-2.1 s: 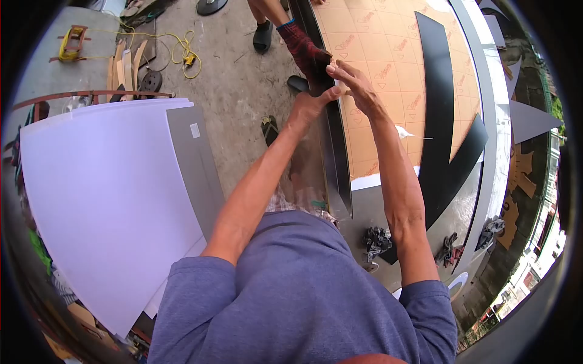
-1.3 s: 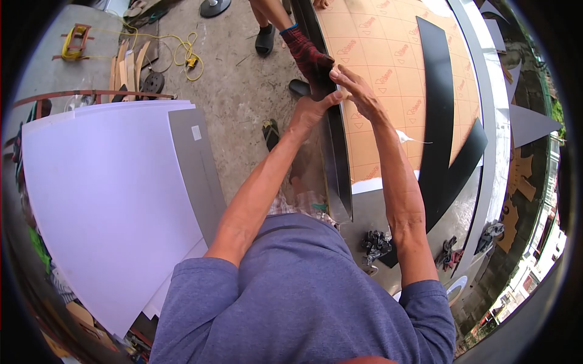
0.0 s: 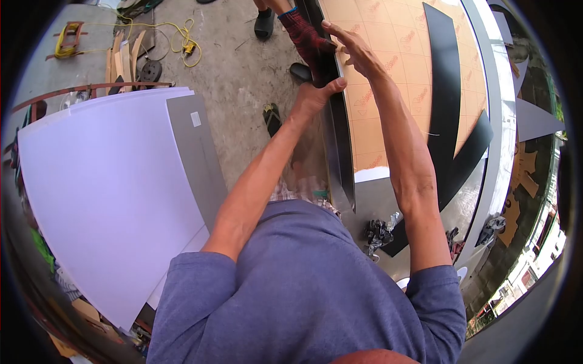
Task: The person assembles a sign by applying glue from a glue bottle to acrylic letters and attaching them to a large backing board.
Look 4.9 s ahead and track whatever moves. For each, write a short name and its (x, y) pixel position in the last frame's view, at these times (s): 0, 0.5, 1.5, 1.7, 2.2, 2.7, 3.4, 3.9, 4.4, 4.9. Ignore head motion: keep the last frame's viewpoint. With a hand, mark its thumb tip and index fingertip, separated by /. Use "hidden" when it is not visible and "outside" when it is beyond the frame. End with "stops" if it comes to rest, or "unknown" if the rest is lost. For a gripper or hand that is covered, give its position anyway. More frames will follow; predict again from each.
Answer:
white glue bottle with needle tip: (404, 124) (404, 124) (404, 124) (404, 124) (404, 124) (404, 124) (404, 124) (404, 124) (389, 139) (370, 140)
long black acrylic strip with pale back: (333, 96) (340, 119) (340, 134) (340, 131) (340, 140) (340, 142) (346, 151) (344, 144) (339, 119) (342, 109)
left hand: (342, 83)/(333, 85) (343, 83)/(332, 88) (344, 81)/(321, 99) (341, 80)/(326, 98) (354, 140)/(347, 131) (353, 140)/(344, 135) (354, 140)/(347, 135) (354, 138)/(343, 135) (353, 135)/(344, 132) (352, 134)/(341, 129)
right hand: (333, 27)/(325, 23) (370, 88)/(360, 85) (354, 162)/(349, 169) (352, 162)/(350, 170) (351, 162)/(353, 176) (352, 163)/(350, 169) (356, 168)/(352, 163) (391, 136)/(408, 129) (386, 140)/(394, 133) (375, 148)/(382, 139)

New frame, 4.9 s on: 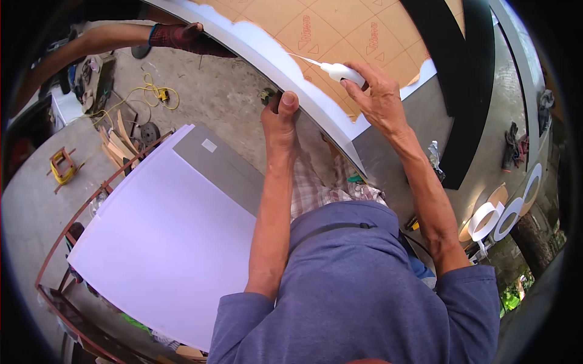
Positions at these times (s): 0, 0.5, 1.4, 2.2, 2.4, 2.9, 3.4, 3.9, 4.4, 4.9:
white glue bottle with needle tip: (344, 75) (334, 67) (330, 69) (336, 78) (339, 82) (353, 95) (362, 109) (376, 120) (386, 137) (395, 146)
long black acrylic strip with pale back: (269, 71) (267, 70) (266, 68) (266, 70) (266, 70) (267, 70) (269, 71) (272, 74) (274, 78) (279, 81)
right hand: (347, 83)/(350, 66) (335, 73)/(336, 56) (334, 77)/(332, 61) (341, 85)/(338, 71) (344, 90)/(342, 74) (356, 101)/(355, 85) (366, 116)/(365, 99) (377, 127)/(377, 110) (388, 143)/(388, 129) (397, 152)/(397, 139)

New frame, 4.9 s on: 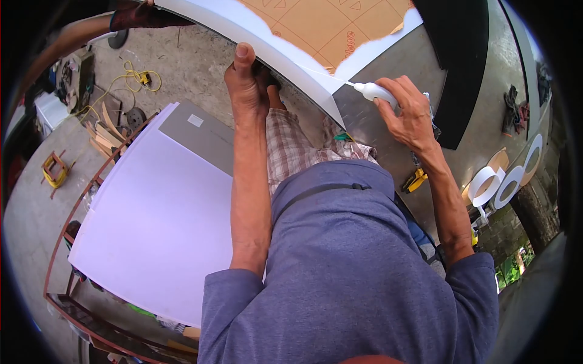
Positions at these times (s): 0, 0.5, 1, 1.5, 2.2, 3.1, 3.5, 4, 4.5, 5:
white glue bottle with needle tip: (378, 94) (399, 50) (354, 1) (347, 16) (347, 16) (347, 16) (347, 16) (347, 16) (356, 11) (372, 80)
long black acrylic strip with pale back: (237, 35) (269, 62) (281, 72) (282, 71) (268, 65) (294, 85) (299, 79) (299, 78) (264, 57) (250, 42)
left hand: (242, 47)/(262, 38) (244, 47)/(265, 43) (249, 49)/(264, 47) (251, 49)/(267, 44) (248, 47)/(271, 47) (290, 73)/(299, 69) (291, 72)/(297, 66) (288, 74)/(298, 68) (284, 66)/(290, 59) (282, 74)/(284, 55)
right hand: (382, 101)/(381, 86) (401, 54)/(403, 37) (351, 6)/outside (317, 70)/(309, 67) (293, 82)/(302, 71) (293, 82)/(300, 77) (329, 91)/(327, 80) (336, 105)/(332, 91) (349, 16)/(365, 1) (368, 85)/(373, 68)

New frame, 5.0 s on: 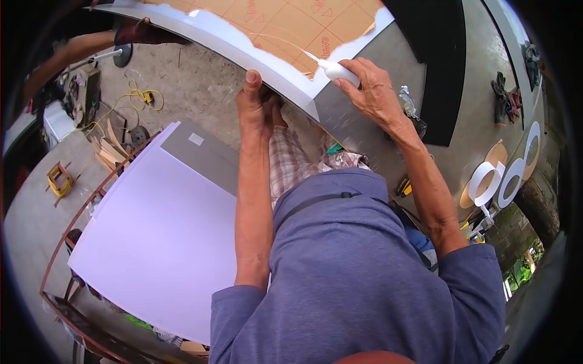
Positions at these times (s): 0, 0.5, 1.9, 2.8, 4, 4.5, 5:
white glue bottle with needle tip: (341, 74) (339, 79) (331, 79) (345, 90) (366, 111) (375, 118) (381, 123)
right hand: (340, 81)/(343, 64) (340, 88)/(342, 73) (330, 87)/(332, 72) (346, 99)/(345, 85) (368, 118)/(368, 104) (377, 125)/(377, 112) (383, 130)/(383, 118)

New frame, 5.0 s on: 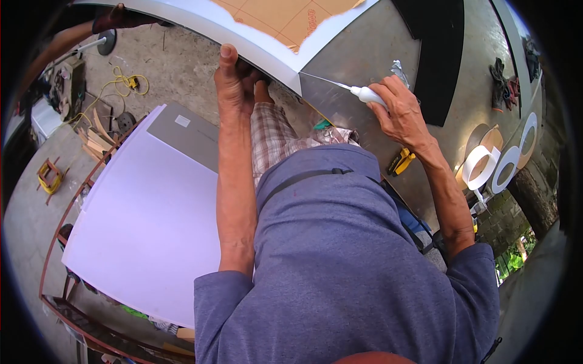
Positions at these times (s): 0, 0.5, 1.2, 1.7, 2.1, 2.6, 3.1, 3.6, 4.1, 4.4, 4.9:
white glue bottle with needle tip: (371, 96) (376, 99) (356, 78) (354, 37) stops
long black acrylic strip with pale back: (206, 27) (208, 28) (210, 36) (214, 38) (217, 42) (221, 48) (232, 54) (236, 57) (229, 51) (212, 46) (166, 28)
left hand: (224, 50)/(241, 32) (223, 50)/(243, 30) (225, 46)/(243, 40) (229, 46)/(248, 43) (227, 47)/(248, 45) (229, 46)/(251, 49) (229, 46)/(249, 49) (228, 50)/(221, 43) (231, 47)/(231, 38) (227, 49)/(228, 37) (226, 48)/(222, 38)
right hand: (373, 105)/(373, 92) (378, 108)/(378, 95) (357, 81)/(359, 67) (351, 37)/(365, 32) (356, 46)/(368, 38) (271, 81)/(282, 55) (271, 80)/(276, 63) (273, 79)/(277, 66) (272, 81)/(275, 70) (272, 80)/(278, 75) (276, 79)/(276, 66)

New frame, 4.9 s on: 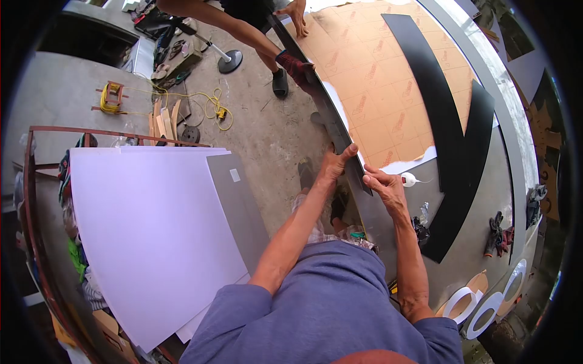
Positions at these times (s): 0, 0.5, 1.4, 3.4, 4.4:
long black acrylic strip with pale back: (329, 109) (330, 113) (338, 130) (347, 147) (333, 125)

